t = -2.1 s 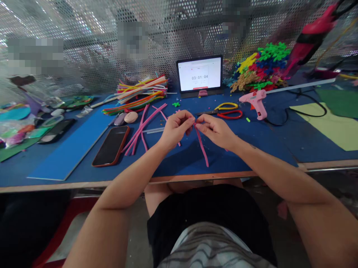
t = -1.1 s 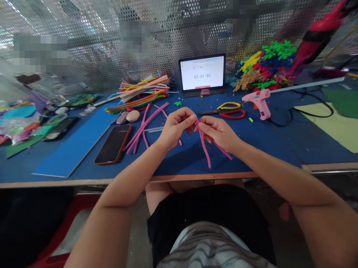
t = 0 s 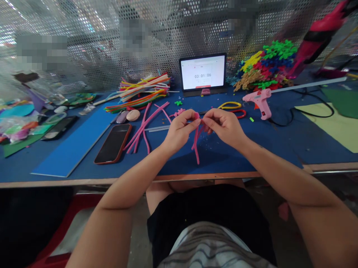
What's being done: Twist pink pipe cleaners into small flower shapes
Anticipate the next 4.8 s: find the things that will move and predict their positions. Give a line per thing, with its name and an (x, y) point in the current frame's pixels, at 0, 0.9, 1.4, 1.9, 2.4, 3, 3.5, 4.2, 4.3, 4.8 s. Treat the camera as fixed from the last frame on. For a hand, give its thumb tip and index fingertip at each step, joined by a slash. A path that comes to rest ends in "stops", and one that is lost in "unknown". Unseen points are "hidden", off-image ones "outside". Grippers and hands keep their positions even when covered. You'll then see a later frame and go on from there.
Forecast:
pink pipe cleaner flower: (199, 125) (201, 125) (202, 126) (203, 127) (203, 132) (203, 130) (204, 130) (204, 127) (205, 127) (199, 123)
left hand: (202, 120)/(197, 124) (207, 121)/(199, 124) (209, 124)/(200, 125) (211, 128)/(201, 129) (201, 131)/(205, 136) (209, 132)/(201, 133) (205, 131)/(203, 135) (212, 128)/(205, 131) (212, 130)/(205, 131) (206, 122)/(199, 122)
right hand: (202, 120)/(204, 125) (205, 125)/(203, 125) (210, 123)/(203, 125) (211, 127)/(204, 131) (205, 131)/(210, 136) (209, 131)/(208, 136) (206, 129)/(213, 135) (207, 121)/(211, 129) (207, 122)/(211, 130) (200, 127)/(199, 133)

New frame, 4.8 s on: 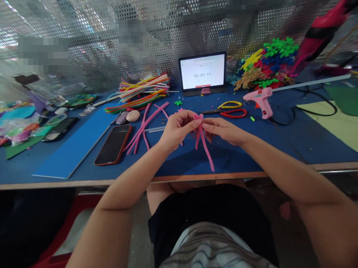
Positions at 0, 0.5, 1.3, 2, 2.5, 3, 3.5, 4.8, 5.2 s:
pink pipe cleaner flower: (199, 124) (201, 127) (198, 122) (199, 122) (200, 120) (200, 121) (201, 121) (204, 125) (205, 130)
left hand: (206, 122)/(199, 122) (203, 124)/(198, 125) (204, 118)/(196, 122) (204, 120)/(198, 125) (204, 119)/(198, 123) (206, 123)/(199, 127) (208, 123)/(199, 128) (210, 129)/(202, 132) (206, 134)/(205, 137)
right hand: (200, 127)/(199, 134) (205, 131)/(207, 132) (201, 130)/(203, 134) (202, 122)/(207, 124) (203, 117)/(207, 121) (204, 118)/(208, 121) (206, 124)/(204, 125) (212, 128)/(208, 134) (208, 132)/(213, 138)

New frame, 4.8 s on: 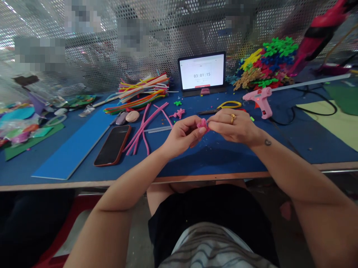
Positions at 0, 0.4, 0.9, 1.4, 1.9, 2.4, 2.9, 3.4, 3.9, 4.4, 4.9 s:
left hand: (209, 129)/(201, 133) (206, 135)/(204, 138) (207, 128)/(199, 132) (206, 132)/(203, 133) (206, 128)/(201, 133) (206, 126)/(201, 132) (207, 127)/(202, 132) (203, 120)/(203, 127) (204, 120)/(196, 124) (202, 122)/(195, 126) (205, 119)/(199, 124)
right hand: (212, 128)/(208, 134) (207, 133)/(212, 139) (208, 130)/(208, 133) (204, 128)/(211, 138) (206, 126)/(211, 136) (207, 129)/(207, 128) (209, 127)/(208, 128) (207, 122)/(209, 127) (202, 126)/(203, 126) (207, 125)/(204, 127) (205, 123)/(205, 125)

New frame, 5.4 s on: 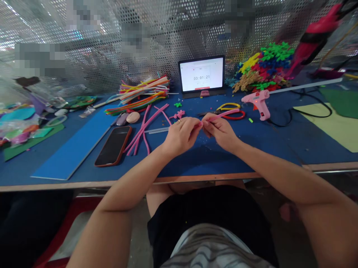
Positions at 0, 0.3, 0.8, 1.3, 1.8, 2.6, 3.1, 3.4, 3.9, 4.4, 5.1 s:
pink pipe cleaner flower: (203, 124) (205, 129) (204, 125) (204, 129) (203, 126) (204, 125) (203, 128) (204, 129) (200, 122) (193, 124) (204, 117)
left hand: (202, 126)/(200, 128) (203, 119)/(200, 136) (202, 129)/(200, 132) (205, 123)/(202, 137) (201, 131)/(198, 135) (202, 128)/(200, 132) (200, 117)/(200, 135) (207, 128)/(201, 133) (201, 122)/(196, 122) (197, 118)/(188, 122) (209, 135)/(202, 137)
right hand: (203, 122)/(204, 130) (207, 128)/(203, 131) (205, 124)/(205, 133) (208, 128)/(204, 131) (203, 124)/(207, 134) (204, 124)/(207, 135) (208, 126)/(206, 129) (205, 128)/(204, 132) (200, 121)/(201, 133) stops

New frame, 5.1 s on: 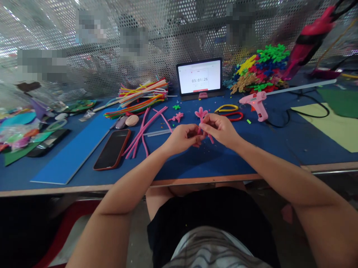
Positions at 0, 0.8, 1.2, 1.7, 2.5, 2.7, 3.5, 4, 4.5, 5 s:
pink pipe cleaner flower: (202, 119) (199, 124) (195, 130) (197, 129) (196, 127) (203, 117) (196, 126) (192, 126) stops
left hand: (207, 138)/(200, 140) (198, 123)/(194, 121) (202, 125)/(193, 128) (204, 127)/(195, 129) (208, 144)/(204, 135) (205, 137)/(202, 133) (202, 123)/(195, 127) (200, 124)/(193, 127) (204, 130)/(195, 128) (202, 127)/(194, 127)
right hand: (199, 125)/(203, 129) (196, 131)/(204, 133) (192, 135)/(198, 139) (196, 133)/(200, 135) (196, 130)/(200, 131) (202, 121)/(205, 123) (194, 133)/(198, 133) (198, 134)/(200, 133) (200, 133)/(201, 133) (198, 129)/(202, 130)

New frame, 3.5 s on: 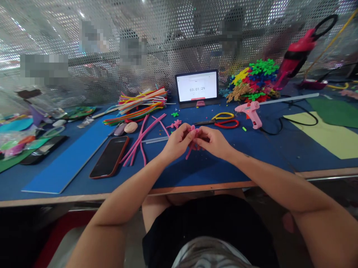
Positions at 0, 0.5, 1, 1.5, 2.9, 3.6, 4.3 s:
left hand: (200, 131)/(193, 135) (198, 132)/(191, 134) (201, 138)/(193, 136) (199, 135)/(192, 135) (202, 141)/(194, 137) (202, 144)/(197, 141) (203, 144)/(195, 143)
right hand: (192, 141)/(196, 140) (196, 142)/(198, 141) (197, 140)/(199, 141) (196, 136)/(199, 138) (195, 138)/(200, 138) (200, 141)/(200, 143) (199, 142)/(198, 141)

